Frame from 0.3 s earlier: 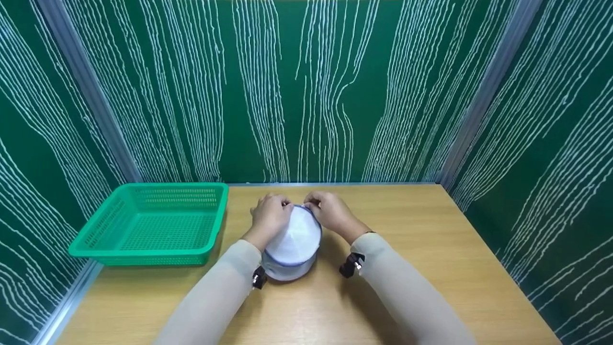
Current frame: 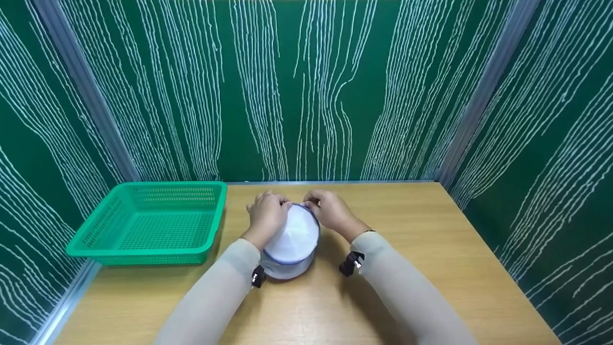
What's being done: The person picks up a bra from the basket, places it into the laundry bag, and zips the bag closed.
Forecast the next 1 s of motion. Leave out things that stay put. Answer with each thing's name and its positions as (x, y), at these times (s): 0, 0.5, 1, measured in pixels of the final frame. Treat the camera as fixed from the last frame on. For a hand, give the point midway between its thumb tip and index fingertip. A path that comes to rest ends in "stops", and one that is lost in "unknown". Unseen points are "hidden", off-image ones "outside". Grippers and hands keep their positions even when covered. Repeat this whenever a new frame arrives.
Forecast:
left hand: (303, 201) (298, 200) (288, 201)

